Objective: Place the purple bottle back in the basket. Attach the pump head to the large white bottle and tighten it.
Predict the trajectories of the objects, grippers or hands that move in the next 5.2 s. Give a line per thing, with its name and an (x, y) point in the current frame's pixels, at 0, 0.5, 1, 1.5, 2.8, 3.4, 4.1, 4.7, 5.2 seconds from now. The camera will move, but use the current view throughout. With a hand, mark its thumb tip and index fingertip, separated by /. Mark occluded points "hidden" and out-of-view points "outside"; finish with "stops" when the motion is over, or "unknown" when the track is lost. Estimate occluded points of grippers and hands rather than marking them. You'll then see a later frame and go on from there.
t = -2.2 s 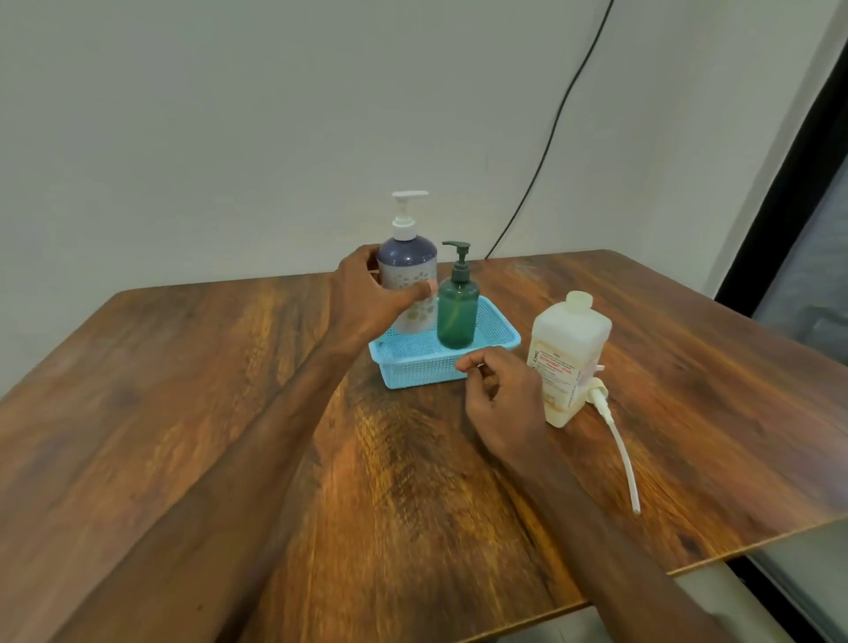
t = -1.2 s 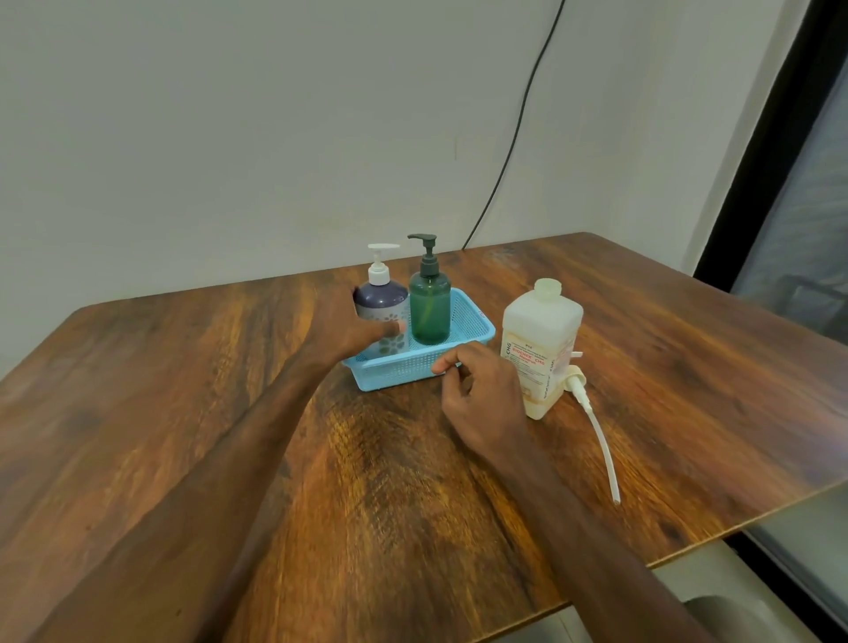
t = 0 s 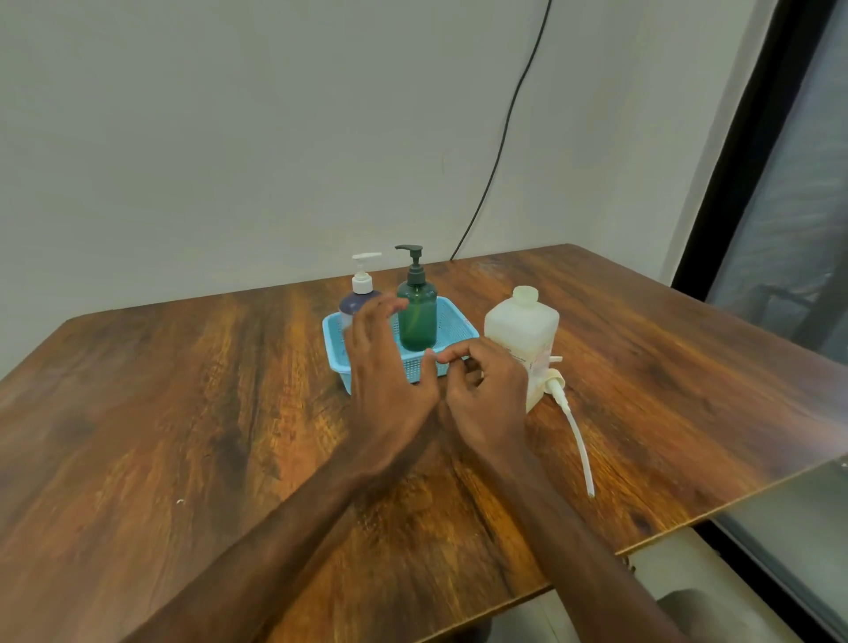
large white bottle: (522, 343) (522, 343) (519, 360) (514, 365) (509, 366) (511, 365) (512, 367) (520, 378) (518, 379)
white pump head with tube: (555, 386) (555, 386) (560, 380) (568, 250) (516, 261) (527, 254) (519, 293) stops
left hand: (437, 349)/(402, 303) (560, 361)/(502, 301) (531, 365)/(497, 311) (528, 369)/(487, 301) (520, 373)/(494, 319) (524, 372)/(488, 312) (523, 372)/(491, 316) (528, 380)/(496, 324) (530, 381)/(496, 322)
right hand: (451, 357)/(443, 354) (595, 348)/(591, 358) (545, 359)/(553, 371) (576, 242)/(571, 220) (520, 255)/(516, 237) (520, 267)/(522, 233) (513, 302)/(519, 271) (511, 314)/(534, 276) (519, 311)/(529, 275)

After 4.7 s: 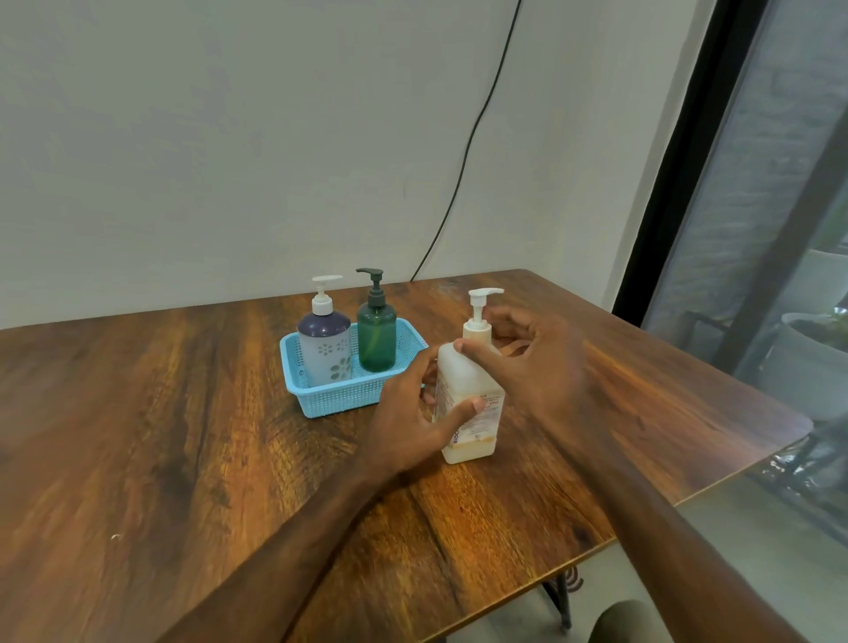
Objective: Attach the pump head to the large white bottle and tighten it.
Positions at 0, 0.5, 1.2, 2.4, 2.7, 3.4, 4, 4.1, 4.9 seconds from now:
left hand: (478, 401)/(449, 348) (480, 402)/(449, 346) (471, 401)/(456, 347) (472, 349)/(470, 318) (497, 335)/(489, 306) (467, 352)/(467, 312) (480, 343)/(479, 315) (491, 346)/(477, 311) (494, 348)/(470, 321)
right hand: (463, 340)/(484, 304) (470, 337)/(480, 303) (464, 375)/(474, 330) (463, 380)/(486, 336) stops

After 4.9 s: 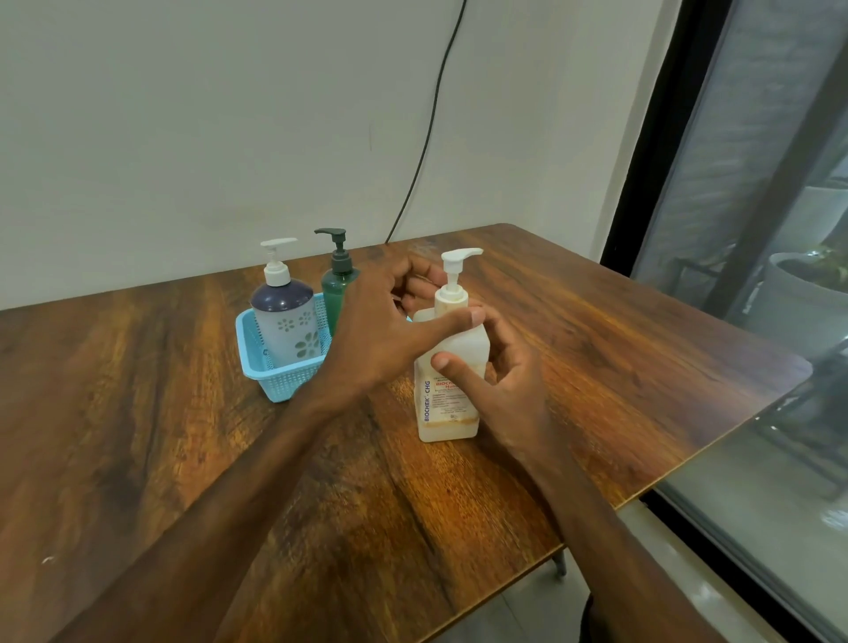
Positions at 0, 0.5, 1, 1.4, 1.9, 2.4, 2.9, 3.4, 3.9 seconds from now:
large white bottle: (450, 375) (450, 376) (449, 373) (449, 374) (450, 374) (455, 379) (457, 376) (526, 277) (529, 213)
white pump head with tube: (452, 294) (452, 296) (453, 295) (453, 295) (453, 294) (457, 291) (458, 291) (539, 212) (539, 169)
left hand: (475, 311)/(446, 281) (477, 310)/(451, 287) (468, 307)/(463, 292) (465, 308)/(462, 294) (463, 314)/(459, 292) (486, 307)/(459, 285) (482, 311)/(449, 285) (495, 258)/(485, 253) (493, 282)/(484, 282)
right hand: (443, 353)/(464, 301) (444, 353)/(463, 306) (443, 351)/(465, 297) (443, 355)/(466, 300) (445, 356)/(468, 303) (439, 396)/(486, 327) (434, 388)/(481, 334) (509, 288)/(538, 270) (512, 218)/(542, 214)

